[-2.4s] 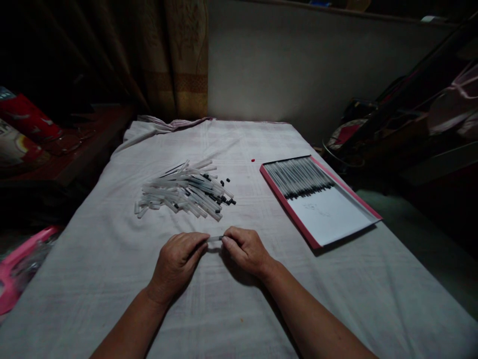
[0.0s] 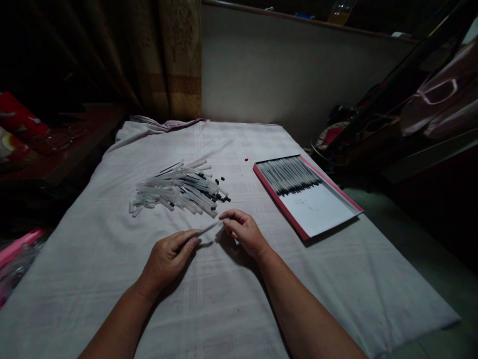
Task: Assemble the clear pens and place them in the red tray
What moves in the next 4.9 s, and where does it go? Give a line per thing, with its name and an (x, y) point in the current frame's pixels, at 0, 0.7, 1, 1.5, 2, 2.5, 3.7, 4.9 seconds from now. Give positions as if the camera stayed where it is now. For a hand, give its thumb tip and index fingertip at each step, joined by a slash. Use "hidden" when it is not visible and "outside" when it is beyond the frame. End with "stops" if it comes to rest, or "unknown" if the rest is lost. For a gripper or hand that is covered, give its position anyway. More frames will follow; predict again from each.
clear pen with black end: (203, 230) (199, 232) (200, 232) (205, 230) (207, 235) (208, 235) (248, 183) hidden
clear pen cap: (226, 220) (225, 218) (223, 218) (226, 220) (221, 229) (221, 230) (254, 161) hidden
left hand: (198, 240)/(203, 233) (197, 239)/(202, 233) (197, 240)/(201, 233) (198, 242)/(203, 234) (200, 244)/(206, 237) (199, 243)/(206, 238) (197, 238)/(199, 244) (195, 234)/(198, 240)
right hand: (222, 222)/(219, 220) (220, 218)/(222, 208) (220, 222)/(220, 220) (222, 223)/(221, 221) (217, 231)/(216, 228) (215, 232)/(214, 231) (242, 186)/(239, 189) (238, 180)/(237, 182)

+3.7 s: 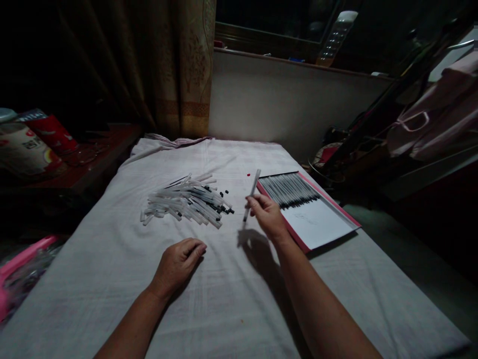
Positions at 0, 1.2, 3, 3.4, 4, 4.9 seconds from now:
clear pen barrel: hidden hidden (168, 221) (168, 222) (170, 223) (190, 229)
thin black ink refill: hidden hidden hidden (193, 204) (195, 207) (229, 212)
left hand: (204, 246)/(204, 253) (202, 243)/(204, 249) (171, 225)/(174, 220) (172, 225)/(175, 220) (174, 226)/(177, 221) (189, 234)/(193, 226)
right hand: (246, 198)/(243, 201) (242, 193)/(241, 195) (190, 203)/(192, 202) (198, 213)/(197, 207) (198, 208)/(199, 206) (225, 208)/(219, 214)

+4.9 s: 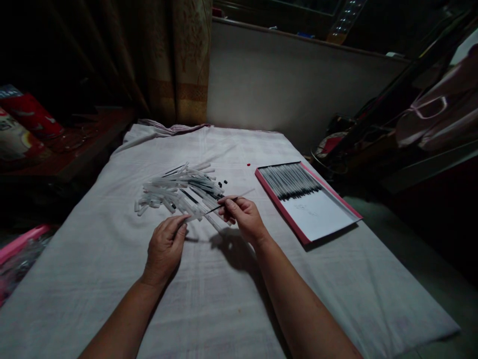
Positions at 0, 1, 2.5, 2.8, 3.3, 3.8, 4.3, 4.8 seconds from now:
clear pen barrel: (187, 219) (184, 219) (193, 223) (196, 223) stops
small black pen end plug: hidden (223, 211) (209, 218) stops
right hand: (223, 199)/(217, 204) (224, 214)/(220, 211) (210, 219)/(207, 221) (211, 216)/(212, 225) (212, 220)/(212, 219) stops

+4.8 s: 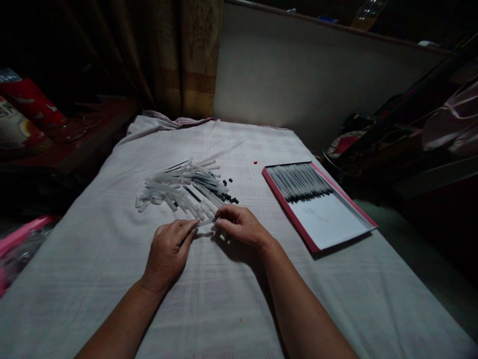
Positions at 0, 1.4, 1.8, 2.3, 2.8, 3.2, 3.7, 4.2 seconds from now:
clear pen barrel: (199, 223) (205, 221) (206, 234) (207, 239) (217, 231) (215, 234) (211, 242) (209, 240)
small black pen end plug: (215, 219) (223, 213) hidden hidden hidden hidden hidden hidden
clear pen cap: hidden hidden hidden hidden (184, 224) (188, 231) (193, 242) (193, 238)
right hand: (217, 222)/(215, 223) (219, 213)/(218, 215) (215, 238)/(210, 241) (216, 244)/(211, 245) (228, 236)/(220, 233) (229, 238)/(220, 236) (225, 245)/(217, 247) (223, 242)/(217, 248)

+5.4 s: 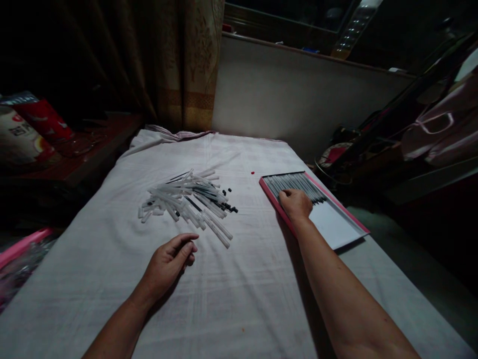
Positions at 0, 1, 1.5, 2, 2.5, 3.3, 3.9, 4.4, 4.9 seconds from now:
thin black ink refill: hidden (213, 193) (232, 197) (249, 210) (249, 208) (233, 211) (215, 218) hidden hidden
left hand: (195, 244)/(196, 239) (195, 242)/(197, 238) (194, 242)/(196, 237) (173, 212)/(178, 206) (173, 202)/(179, 201) (207, 237)/(210, 228) (202, 235)/(205, 224) stops
right hand: (282, 193)/(281, 193) (222, 192)/(220, 193) (248, 191)/(248, 194) (261, 191)/(262, 197) (263, 191)/(264, 196) (252, 187)/(252, 194) (220, 209)/(218, 214) (241, 208)/(238, 208) (232, 215)/(232, 214)

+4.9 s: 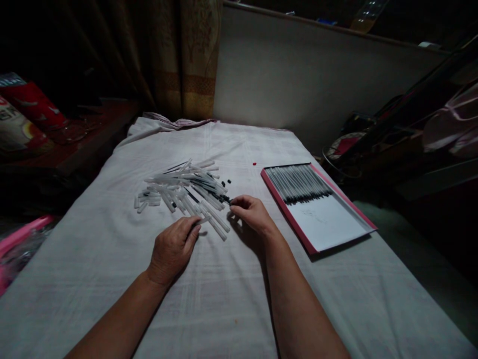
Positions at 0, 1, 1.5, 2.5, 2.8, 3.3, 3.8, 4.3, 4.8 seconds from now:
small black pen end plug: (230, 203) (210, 219) (211, 218) (213, 218) (212, 218) (213, 217) (213, 218) (212, 217) (215, 214)
left hand: (199, 228)/(201, 220) (200, 229)/(202, 223) (199, 229)/(201, 222) (200, 229)/(201, 223) (200, 229)/(201, 223) (200, 229)/(201, 224) (200, 229)/(202, 223) (199, 229)/(201, 223) (157, 210)/(158, 204)
right hand: (229, 208)/(230, 206) (209, 219)/(212, 224) (209, 218)/(213, 225) (209, 222)/(212, 220) (210, 223)/(212, 221) (211, 223)/(213, 222) (210, 224)/(211, 221) (209, 220)/(213, 225) (212, 213)/(214, 217)

